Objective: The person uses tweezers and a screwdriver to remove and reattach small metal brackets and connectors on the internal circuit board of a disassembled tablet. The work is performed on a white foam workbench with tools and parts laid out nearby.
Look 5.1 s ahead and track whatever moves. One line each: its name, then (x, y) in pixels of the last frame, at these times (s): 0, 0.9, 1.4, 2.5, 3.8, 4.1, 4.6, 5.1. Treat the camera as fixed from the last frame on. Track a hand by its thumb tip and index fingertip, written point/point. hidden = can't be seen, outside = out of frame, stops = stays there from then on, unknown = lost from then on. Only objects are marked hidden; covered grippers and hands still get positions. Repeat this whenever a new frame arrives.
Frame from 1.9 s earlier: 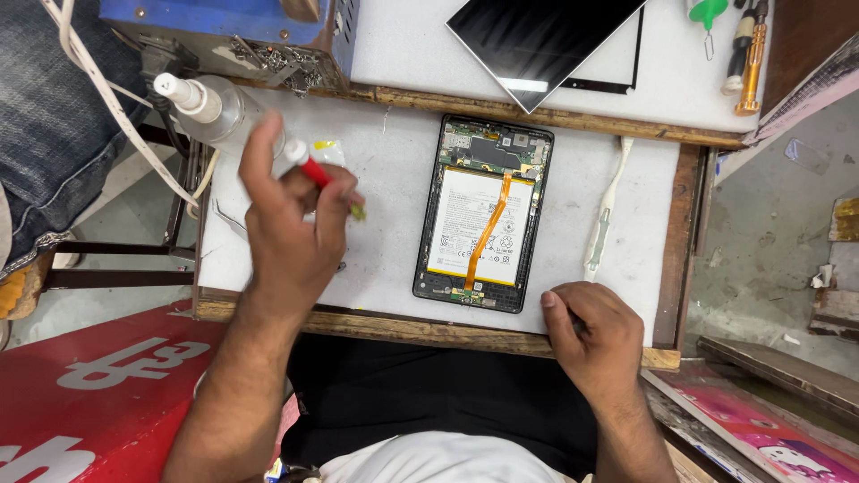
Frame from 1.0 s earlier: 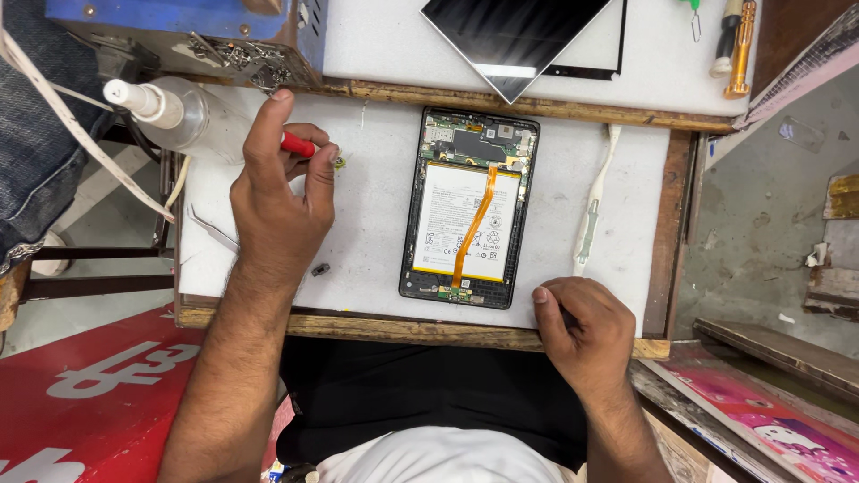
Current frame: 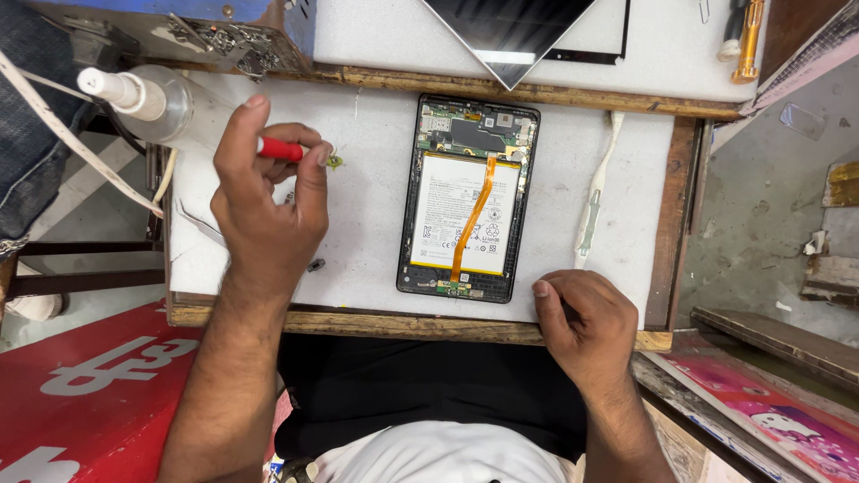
red and white screwdriver: (286, 150) (458, 277) (471, 289) (478, 296) (459, 271) (465, 268) (466, 268) (474, 264)
left hand: (319, 141)/(262, 106) (489, 290)/(460, 243) (502, 303)/(473, 266) (509, 308)/(478, 275) (484, 282)/(459, 250) (489, 280)/(463, 249) (491, 284)/(467, 250) (494, 284)/(475, 256)
right hand: (539, 278)/(544, 289) (498, 291)/(504, 278) (509, 292)/(514, 285) (506, 291)/(518, 286) (484, 292)/(488, 268) stops

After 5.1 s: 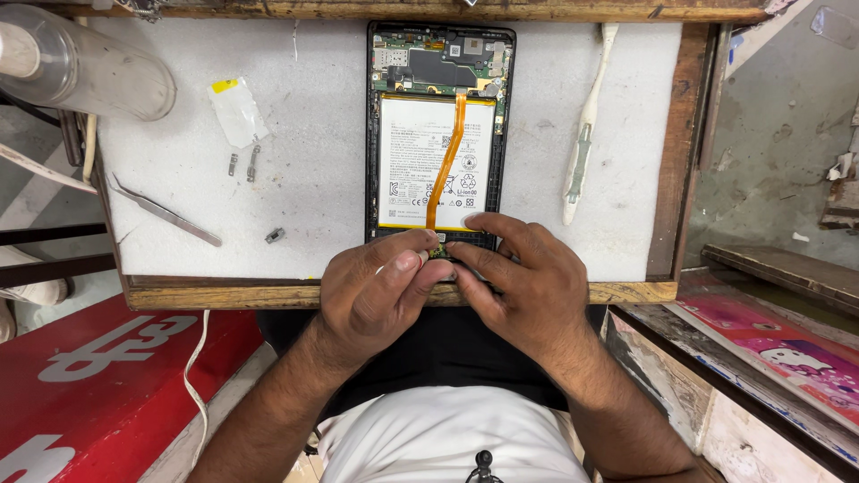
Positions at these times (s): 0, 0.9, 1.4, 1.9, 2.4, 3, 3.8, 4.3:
left hand: (451, 272)/(413, 254) (456, 269)/(443, 259) (458, 286)/(467, 266) (450, 272)/(462, 255) (448, 280)/(459, 250) (452, 275)/(462, 255) (444, 259)/(460, 236) (464, 267)/(482, 245)

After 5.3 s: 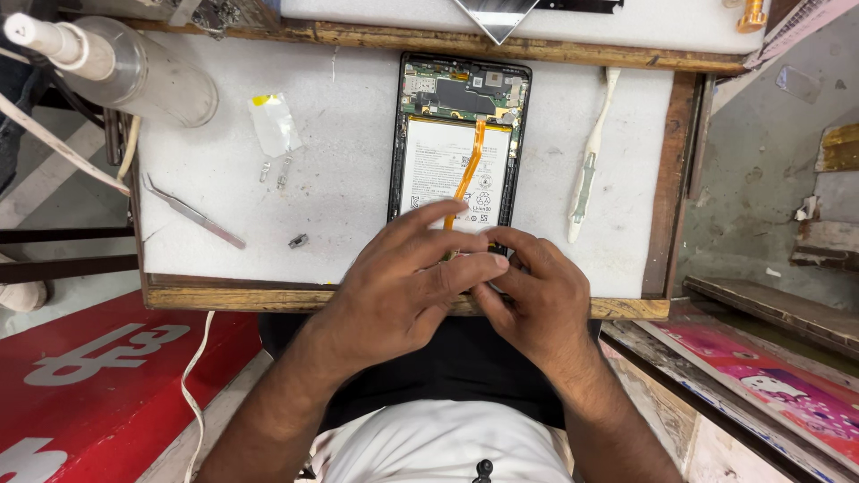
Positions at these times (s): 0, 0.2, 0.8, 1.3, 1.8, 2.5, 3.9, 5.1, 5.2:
red and white screwdriver: hidden hidden (462, 265) (250, 220) (152, 177) (213, 201) (202, 183) (200, 180) (216, 161)
curved metal tweezers: (195, 215) (195, 215) (195, 215) (195, 215) (195, 215) hidden hidden (190, 172) (187, 181)
left hand: (466, 288)/(494, 266) (469, 276)/(503, 262) (481, 295)/(498, 270) (276, 226)/(201, 176) (194, 205)/(168, 167) (242, 205)/(220, 175) (217, 220)/(223, 182) (203, 231)/(211, 181) (226, 211)/(226, 171)
right hand: (474, 275)/(480, 263) (473, 276)/(480, 264) (476, 276)/(482, 263) (476, 271)/(476, 254) (494, 259)/(491, 247) (497, 262)/(494, 250) (492, 269)/(489, 257) stops

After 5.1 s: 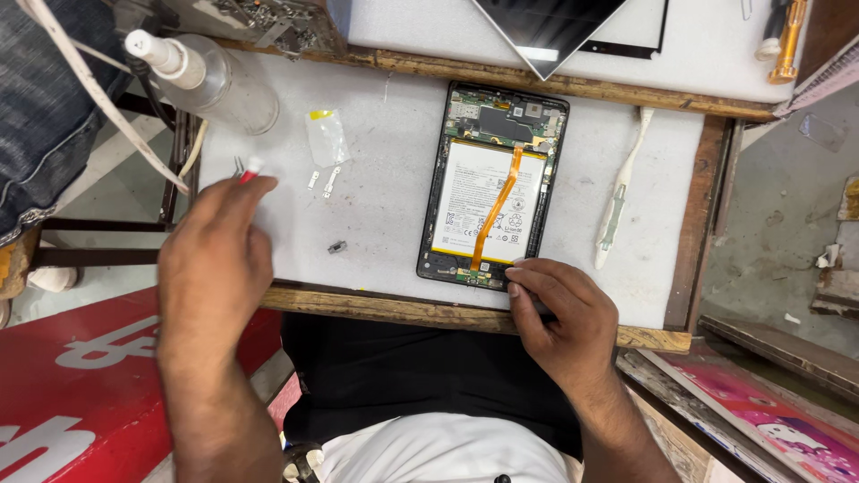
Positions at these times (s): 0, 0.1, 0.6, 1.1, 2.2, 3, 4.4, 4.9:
red and white screwdriver: (248, 177) (264, 161) (263, 179) stops
curved metal tweezers: (239, 169) (235, 175) (220, 196) stops
small dark metal bracket: (337, 247) (337, 247) (339, 244) hidden (465, 268) hidden (483, 268) (483, 265)
left hand: (248, 224)/(262, 178) (270, 206)/(276, 170) (334, 255)/(326, 236) (444, 299)/(457, 282) (455, 272)/(452, 259) (468, 291)/(473, 268) (477, 279)/(473, 257) (478, 278)/(471, 254)
right hand: (516, 285)/(515, 274) (516, 285)/(515, 273) (518, 282)/(516, 272) (514, 299)/(517, 284) (534, 287)/(530, 281) (502, 290)/(502, 275) (495, 287)/(495, 266) (496, 285)/(497, 265)

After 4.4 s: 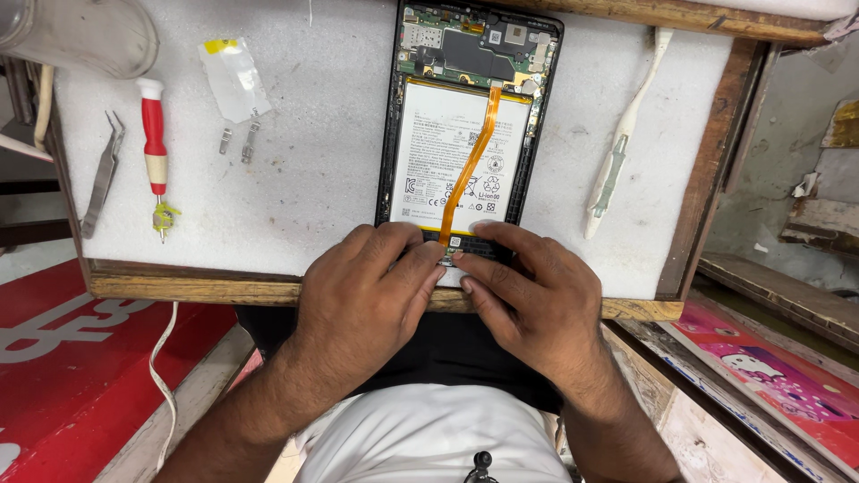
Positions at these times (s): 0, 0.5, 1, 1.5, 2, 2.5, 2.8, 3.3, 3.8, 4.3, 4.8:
left hand: (440, 275)/(434, 250) (441, 274)/(431, 247) (440, 273)/(435, 247) (437, 268)/(434, 254) (441, 273)/(437, 252) (439, 263)/(436, 250) (430, 270)/(443, 254) (432, 274)/(446, 256) (435, 270)/(442, 244) (423, 281)/(433, 257) (424, 277)/(431, 251)
right hand: (462, 280)/(461, 257) (463, 277)/(463, 255) (463, 278)/(464, 256) (462, 281)/(463, 255) (462, 289)/(464, 262) (476, 278)/(476, 253) (478, 274)/(478, 254) (478, 272)/(477, 254) (476, 272)/(475, 255) (470, 277)/(466, 259) (467, 276)/(464, 258)

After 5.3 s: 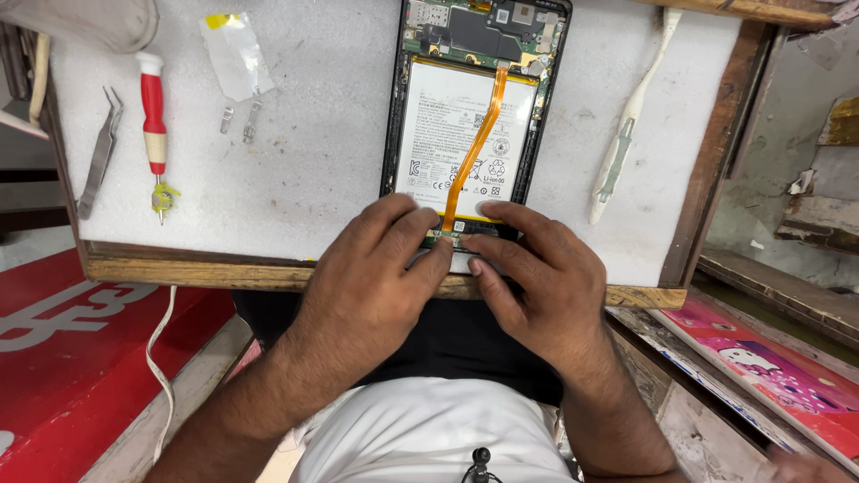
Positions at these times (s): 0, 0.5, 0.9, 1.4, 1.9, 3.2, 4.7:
left hand: (432, 263)/(437, 239) (431, 258)/(439, 231) (434, 257)/(445, 230) (430, 254)/(449, 234) (425, 252)/(437, 229) (419, 239)/(431, 228) (425, 238)/(435, 213)
right hand: (474, 257)/(472, 236) (488, 248)/(479, 232) (485, 255)/(478, 235) (480, 261)/(470, 240) (471, 251)/(468, 233) (483, 250)/(452, 228) (470, 245)/(470, 219)

